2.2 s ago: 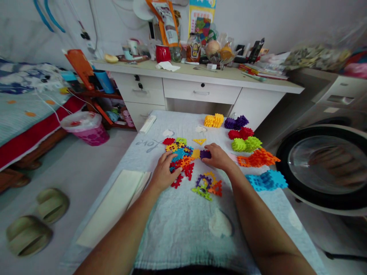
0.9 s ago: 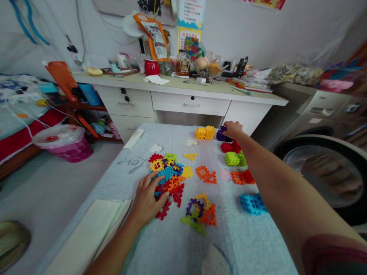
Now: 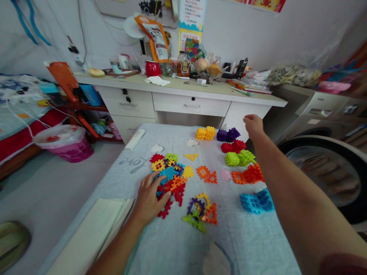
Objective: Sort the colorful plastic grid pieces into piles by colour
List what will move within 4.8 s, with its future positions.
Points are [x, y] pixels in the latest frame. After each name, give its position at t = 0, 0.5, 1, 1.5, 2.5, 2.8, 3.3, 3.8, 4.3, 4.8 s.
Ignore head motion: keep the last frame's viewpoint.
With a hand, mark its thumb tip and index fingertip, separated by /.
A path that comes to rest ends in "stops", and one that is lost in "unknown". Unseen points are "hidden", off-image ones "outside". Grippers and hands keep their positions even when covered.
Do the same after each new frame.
purple toothed ring piece: [196, 208] [196, 208] [195, 208] [196, 180] [208, 155] [224, 132] [222, 130] hidden hidden hidden
yellow square frame piece: [202, 202] [202, 202] [199, 192] [195, 184] stops
right hand: [244, 120]/[243, 118] [215, 159]/[212, 156] [200, 240]/[192, 201] [196, 192]/[195, 174] [208, 158]/[208, 153] [224, 133]/[227, 132] [222, 131]/[225, 130] [222, 130]/[225, 130] [208, 169]/[205, 165] [208, 181]/[206, 177]

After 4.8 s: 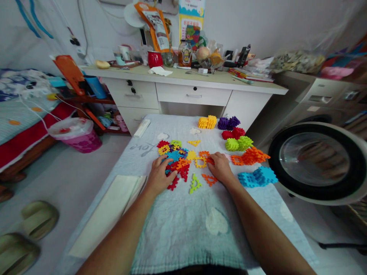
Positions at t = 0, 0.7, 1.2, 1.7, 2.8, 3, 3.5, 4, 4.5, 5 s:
orange square grid piece: [204, 155] [206, 158] [209, 156] [214, 154] hidden hidden hidden hidden hidden hidden
orange triangle piece: hidden hidden hidden hidden [217, 165] [217, 164] [215, 164] [227, 158] hidden hidden
left hand: [174, 170]/[173, 162] [175, 171]/[173, 162] [175, 170]/[173, 161] [174, 170]/[173, 162] [174, 170]/[173, 161] [172, 169]/[171, 161] [166, 167]/[168, 161] stops
right hand: [209, 163]/[208, 159] [212, 158]/[209, 157] [208, 159]/[211, 154] [214, 158]/[215, 149] [219, 167]/[215, 160] [219, 168]/[215, 164] [218, 169]/[214, 161] [230, 162]/[228, 161] [241, 157]/[239, 158] [222, 166]/[221, 167]

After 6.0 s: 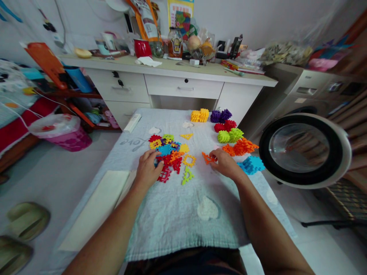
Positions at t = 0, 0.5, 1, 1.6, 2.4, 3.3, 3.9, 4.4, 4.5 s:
yellow square frame piece: [189, 160] [189, 160] [189, 160] [191, 154] [198, 156] [196, 111] hidden hidden hidden
right hand: [212, 162]/[209, 159] [233, 147]/[232, 148] [220, 151]/[218, 151] [194, 159]/[194, 162] [198, 159]/[199, 156] [196, 113]/[195, 109] [190, 133]/[188, 130] [195, 138]/[192, 138] [195, 138]/[193, 138]

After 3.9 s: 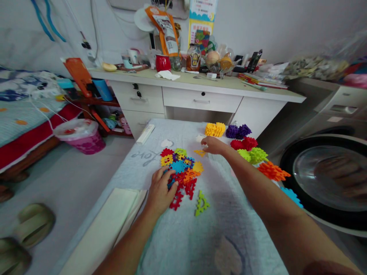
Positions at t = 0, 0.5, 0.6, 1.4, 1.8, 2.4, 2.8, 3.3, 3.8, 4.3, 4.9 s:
yellow triangle piece: [201, 153] [202, 153] [204, 151] [221, 124] [221, 125] hidden hidden hidden hidden hidden hidden
yellow solid gear piece: [198, 167] [198, 167] [198, 167] [198, 167] [198, 167] [199, 168] [206, 162] [206, 162] [208, 163] [211, 160] [215, 128]
yellow window grid piece: [167, 160] [167, 160] [167, 160] [167, 160] [167, 160] [167, 160] [167, 160] [167, 160] [171, 160] [175, 160] [169, 159]
left hand: [175, 181]/[175, 173] [172, 182]/[172, 171] [174, 183]/[173, 172] [180, 198]/[176, 175] [175, 204]/[177, 177] [177, 192]/[181, 175] [178, 184]/[174, 170] [180, 201]/[176, 181] [181, 168]/[171, 156] [178, 161]/[177, 149] [167, 159]/[165, 148]
right hand: [205, 149]/[202, 146] [210, 156]/[207, 155] [211, 156]/[208, 155] [227, 129]/[224, 127] [226, 133]/[223, 129] [201, 175]/[195, 164] [209, 169]/[207, 157] [210, 169]/[207, 159] [213, 170]/[209, 156] [210, 166]/[211, 154] [215, 131]/[214, 123]

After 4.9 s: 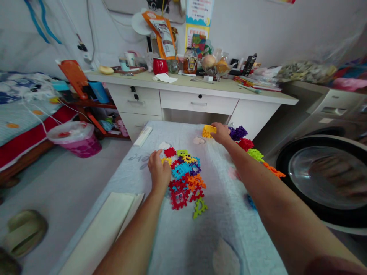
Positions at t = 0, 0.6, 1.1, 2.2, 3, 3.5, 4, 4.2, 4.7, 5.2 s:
yellow triangle piece: [188, 159] [188, 159] [188, 159] [194, 160] [213, 139] [218, 126] [218, 126] [218, 126] hidden hidden
purple toothed ring piece: [194, 167] [194, 167] [194, 167] [194, 167] [194, 167] [194, 167] [194, 167] [194, 167] [205, 171] [211, 166]
right hand: [212, 133]/[211, 126] [211, 129]/[207, 125] [198, 151]/[194, 146] [203, 163]/[201, 162] [212, 140]/[213, 143] [222, 127]/[223, 129] [219, 132]/[218, 133] [204, 158]/[201, 158] [201, 172]/[200, 159] [208, 163]/[206, 167]

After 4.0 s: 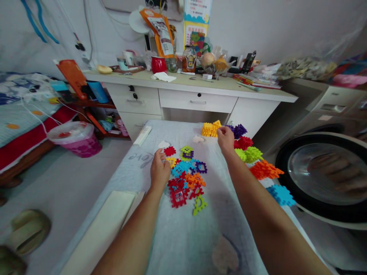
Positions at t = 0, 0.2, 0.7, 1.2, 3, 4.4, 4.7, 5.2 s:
purple toothed ring piece: [201, 167] [201, 167] [204, 169] [210, 164] [230, 125] hidden hidden hidden
right hand: [219, 131]/[217, 131] [203, 156]/[201, 156] [201, 170]/[199, 157] [207, 161]/[205, 165] [230, 128]/[230, 124] [200, 169]/[196, 160] [198, 164]/[196, 159] [191, 158]/[193, 152]

